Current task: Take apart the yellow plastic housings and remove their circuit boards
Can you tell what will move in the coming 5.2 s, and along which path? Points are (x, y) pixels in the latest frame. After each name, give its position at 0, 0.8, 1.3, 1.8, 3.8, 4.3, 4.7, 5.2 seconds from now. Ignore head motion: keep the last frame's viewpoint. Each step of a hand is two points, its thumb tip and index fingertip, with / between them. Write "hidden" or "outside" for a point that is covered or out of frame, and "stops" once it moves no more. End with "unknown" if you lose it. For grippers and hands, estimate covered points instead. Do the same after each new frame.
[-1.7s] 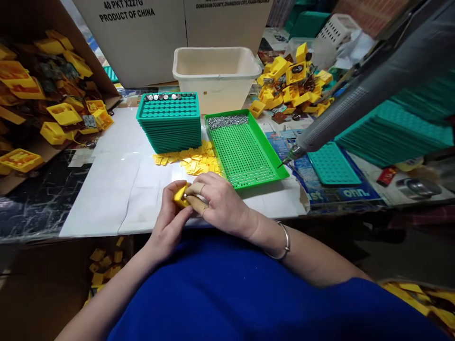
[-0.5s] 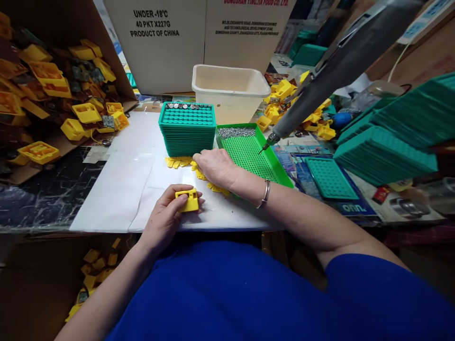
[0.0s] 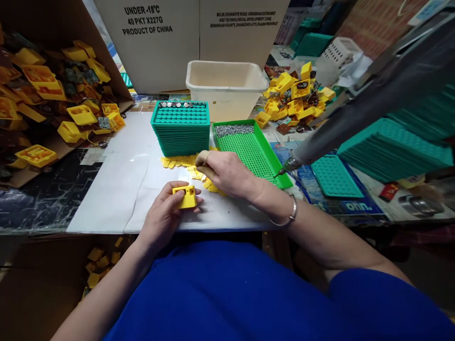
grey electric screwdriver: (377, 99) (377, 99) (377, 99) (377, 99) (311, 109) (317, 116) (321, 121) (332, 111)
yellow plastic housing with circuit board: (185, 197) (201, 198) (201, 203) (210, 204) (211, 199) (209, 203) hidden hidden
yellow plastic housing with circuit board: (82, 115) (82, 115) (82, 115) (82, 115) (82, 115) (82, 115) (82, 115) (65, 113)
small yellow battery cover: (200, 170) (202, 197) (207, 198) (212, 200) (212, 194) (211, 198) hidden hidden
left hand: (188, 190)/(188, 186) (211, 204)/(209, 190) (204, 213)/(211, 196) (220, 202)/(219, 197) (216, 195)/(219, 187) (214, 198)/(217, 195) (92, 175)/(96, 176) (95, 119)/(85, 112)
right hand: (198, 168)/(195, 169) (204, 198)/(203, 191) (200, 201)/(201, 190) unknown

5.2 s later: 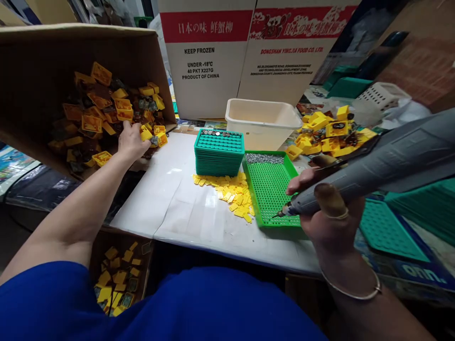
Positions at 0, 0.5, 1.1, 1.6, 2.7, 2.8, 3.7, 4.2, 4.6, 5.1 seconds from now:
grey electric screwdriver: (384, 163) (404, 160) stops
yellow plastic housing with circuit board: (134, 129) (167, 198) (153, 225) (185, 221) (216, 228) (216, 228) (209, 230) (210, 218) (212, 219) (216, 221)
left hand: (153, 136)/(147, 130) (172, 206)/(168, 191) (153, 227)/(156, 214) (190, 228)/(179, 216) (227, 243)/(221, 219) (228, 243)/(221, 218) (220, 236)/(216, 221) (218, 214)/(214, 209) (219, 220)/(215, 210) (223, 226)/(223, 215)
right hand: (312, 182)/(310, 180) (279, 202)/(295, 188) (172, 196)/(166, 196) (209, 202)/(206, 195) (221, 238)/(221, 234) (220, 236)/(221, 235) (233, 228)/(221, 218) (222, 250)/(209, 230) (224, 247)/(211, 237) (223, 239)/(218, 231)

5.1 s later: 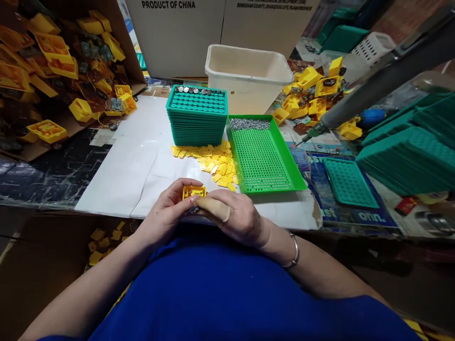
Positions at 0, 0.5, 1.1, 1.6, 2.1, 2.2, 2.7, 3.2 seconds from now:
yellow plastic housing with circuit board: (194, 195) (197, 199) (201, 197) (216, 196) (215, 194) (213, 193) (213, 196) (217, 195)
left hand: (202, 199)/(202, 187) (192, 197)/(206, 188) (200, 199)/(207, 186) (216, 200)/(219, 184) (212, 199)/(218, 185) (213, 198)/(217, 183) (214, 200)/(222, 187) (219, 192)/(222, 184)
right hand: (202, 213)/(196, 205) (197, 201)/(191, 196) (201, 206)/(199, 205) (220, 208)/(218, 195) (221, 202)/(221, 188) (217, 199)/(216, 189) (221, 198)/(215, 200) unknown

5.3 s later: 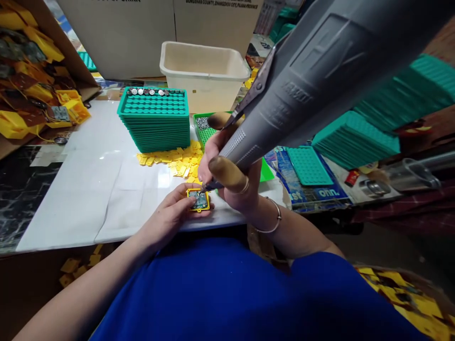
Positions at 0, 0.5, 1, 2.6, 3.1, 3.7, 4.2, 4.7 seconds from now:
grey electric screwdriver: (313, 81) (282, 75) (356, 48) (356, 25) stops
yellow plastic housing with circuit board: (199, 200) (199, 199) (158, 200) (158, 197) (164, 199) (161, 198) (166, 207) (158, 214)
left hand: (202, 198)/(204, 187) (205, 196)/(204, 188) (165, 192)/(166, 188) (161, 199)/(160, 184) (179, 208)/(165, 180) (176, 210)/(158, 178) (174, 217)/(173, 195) (161, 207)/(166, 201)
right hand: (204, 159)/(207, 166) (198, 163)/(197, 156) (247, 140)/(283, 103) (163, 78)/(168, 92) (160, 184)/(152, 185) (164, 199)/(161, 198) (171, 206)/(176, 203) (177, 169)/(174, 176)

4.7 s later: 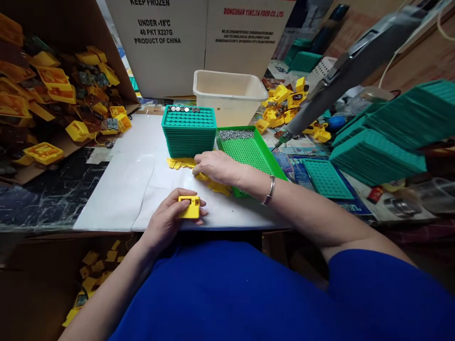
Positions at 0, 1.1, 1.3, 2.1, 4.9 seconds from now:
grey electric screwdriver: (345, 76) (345, 76) (345, 76) (352, 72) (311, 131)
yellow plastic housing with circuit board: (189, 207) (211, 201) (211, 201) (222, 202) (107, 260)
small yellow battery cover: hidden (210, 198) (209, 200) (222, 198) hidden
left hand: (193, 200)/(195, 196) (215, 204)/(215, 192) (216, 207)/(217, 196) (230, 197)/(225, 197) (125, 221)/(129, 223)
right hand: (201, 172)/(199, 177) (214, 197)/(211, 193) (213, 200)/(210, 194) (339, 98)/(356, 79) (299, 129)/(293, 133)

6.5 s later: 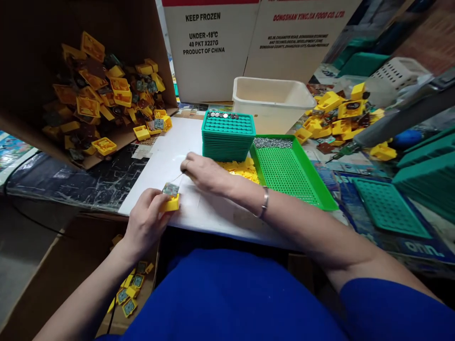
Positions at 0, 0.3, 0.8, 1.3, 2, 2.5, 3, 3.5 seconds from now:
yellow plastic housing with circuit board: (170, 201) (204, 202) (213, 213) (236, 204) (237, 195) (237, 209) (241, 197) (238, 201)
left hand: (173, 205)/(171, 201) (206, 219)/(205, 208) (204, 219)/(208, 198) (235, 218)/(228, 198) (231, 202)/(224, 187) (233, 215)/(231, 200) (235, 198)/(228, 189) (234, 206)/(235, 195)
right hand: (186, 172)/(183, 174) (227, 203)/(223, 197) (230, 206)/(230, 207) (234, 213)/(230, 210) (249, 212)/(236, 202) (249, 212)/(238, 195) (248, 221)/(234, 209) (241, 212)/(227, 203)

